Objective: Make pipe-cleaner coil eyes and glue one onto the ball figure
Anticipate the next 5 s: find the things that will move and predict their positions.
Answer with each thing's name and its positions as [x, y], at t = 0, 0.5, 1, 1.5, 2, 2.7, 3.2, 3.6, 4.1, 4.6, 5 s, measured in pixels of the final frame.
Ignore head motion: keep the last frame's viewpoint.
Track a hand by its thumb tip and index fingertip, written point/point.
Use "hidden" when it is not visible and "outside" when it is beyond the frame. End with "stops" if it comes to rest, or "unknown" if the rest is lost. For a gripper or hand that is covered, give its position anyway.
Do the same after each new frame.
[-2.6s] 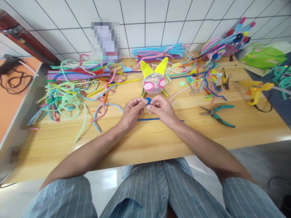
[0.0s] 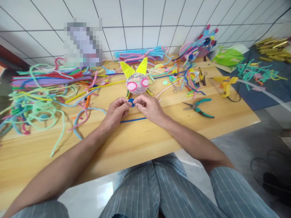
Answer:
blue pipe-cleaner coil: [131, 102] [131, 104] [131, 102] [130, 101] [131, 101] [131, 102] [125, 99] [130, 101] stops
left hand: [132, 104]/[129, 105] [133, 106]/[130, 106] [133, 104]/[129, 105] [134, 104]/[129, 104] [134, 104]/[129, 105] [133, 103]/[130, 105] [127, 98]/[125, 103] [131, 100]/[129, 106] [132, 102]/[129, 109] stops
right hand: [136, 104]/[133, 105] [136, 104]/[132, 106] [136, 103]/[133, 104] [133, 104]/[134, 103] [137, 103]/[135, 102] [135, 102]/[134, 102] [131, 107]/[128, 103] [133, 100]/[135, 99] [132, 104]/[131, 102] [132, 105]/[130, 104] [132, 105]/[132, 105]

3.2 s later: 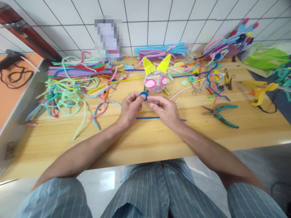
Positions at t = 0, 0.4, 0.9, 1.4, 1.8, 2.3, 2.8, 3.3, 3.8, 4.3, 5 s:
blue pipe-cleaner coil: [144, 96] [149, 99] [148, 100] [149, 101] [149, 100] [150, 99] [152, 99] [152, 99] [153, 96] [151, 99] [155, 104]
left hand: [147, 95]/[143, 100] [149, 98]/[147, 104] [151, 99]/[147, 106] [149, 100]/[145, 105] [150, 100]/[147, 105] [147, 98]/[147, 103] [150, 99]/[149, 102] [153, 100]/[151, 102] [153, 100]/[150, 100] [151, 100]/[147, 104] [157, 104]/[152, 104]
right hand: [149, 105]/[146, 100] [153, 98]/[153, 97] [150, 102]/[149, 100] [150, 103]/[148, 101] [150, 103]/[150, 102] [150, 103]/[150, 100] [152, 98]/[154, 95] [153, 99]/[155, 96] [153, 97]/[156, 92] [154, 103]/[151, 100] [156, 105]/[155, 103]

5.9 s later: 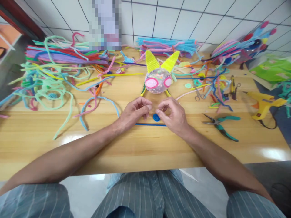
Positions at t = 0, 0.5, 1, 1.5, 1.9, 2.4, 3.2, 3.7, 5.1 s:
blue pipe-cleaner coil: [156, 117] [157, 112] [154, 109] [155, 107] [153, 108] [154, 111] [156, 112] [155, 111] [153, 110]
left hand: [154, 107]/[151, 105] [151, 104]/[148, 107] [154, 109]/[151, 111] [156, 109]/[153, 111] [155, 112]/[153, 112] [153, 113]/[153, 114] [158, 114]/[154, 116] [156, 114]/[154, 115] [155, 112]/[152, 110]

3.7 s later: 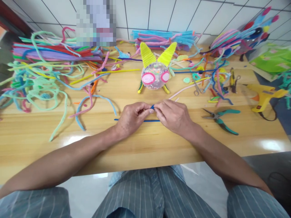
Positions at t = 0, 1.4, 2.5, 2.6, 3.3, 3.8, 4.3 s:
left hand: [154, 111]/[152, 112] [153, 108]/[150, 106] [152, 109]/[152, 108] [152, 110]/[153, 108] [156, 109]/[154, 110] [155, 111]/[153, 109] [156, 110]/[152, 108]

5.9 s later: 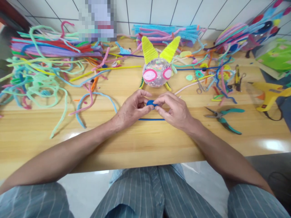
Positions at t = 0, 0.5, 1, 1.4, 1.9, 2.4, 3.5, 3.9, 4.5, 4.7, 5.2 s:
left hand: [157, 109]/[151, 98] [158, 110]/[149, 94] [156, 106]/[149, 96] [156, 111]/[150, 96] [157, 108]/[151, 106] [158, 108]/[152, 104] [157, 106]/[153, 102] [157, 109]/[156, 104] [153, 110]/[150, 112] [155, 112]/[150, 112] [161, 112]/[151, 107]
right hand: [157, 106]/[154, 106] [158, 102]/[158, 102] [157, 106]/[155, 106] [160, 104]/[156, 105] [161, 104]/[154, 104] [158, 103]/[155, 102] [152, 104]/[153, 101] [152, 109]/[157, 109] [157, 102]/[159, 102] [155, 103]/[158, 103] [153, 103]/[156, 104]

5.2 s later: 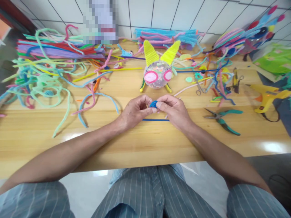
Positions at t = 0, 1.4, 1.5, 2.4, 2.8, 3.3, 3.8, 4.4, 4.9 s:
blue pipe-cleaner coil: [154, 105] [155, 104] [154, 103] [149, 111] [148, 108] [154, 107] [154, 104] [154, 104] [156, 106]
left hand: [162, 112]/[152, 107] [155, 105]/[154, 107] [153, 103]/[152, 106] [158, 108]/[156, 109] [155, 103]/[152, 107] [160, 106]/[154, 108] [158, 106]/[153, 108] [158, 107]/[151, 110] [160, 109]/[151, 110]
right hand: [154, 103]/[157, 105] [150, 107]/[154, 112] [152, 107]/[157, 111] [164, 99]/[162, 102] [163, 97]/[162, 99] [160, 98]/[157, 98] [167, 90]/[166, 91] [163, 99]/[162, 92] [158, 102]/[159, 104]

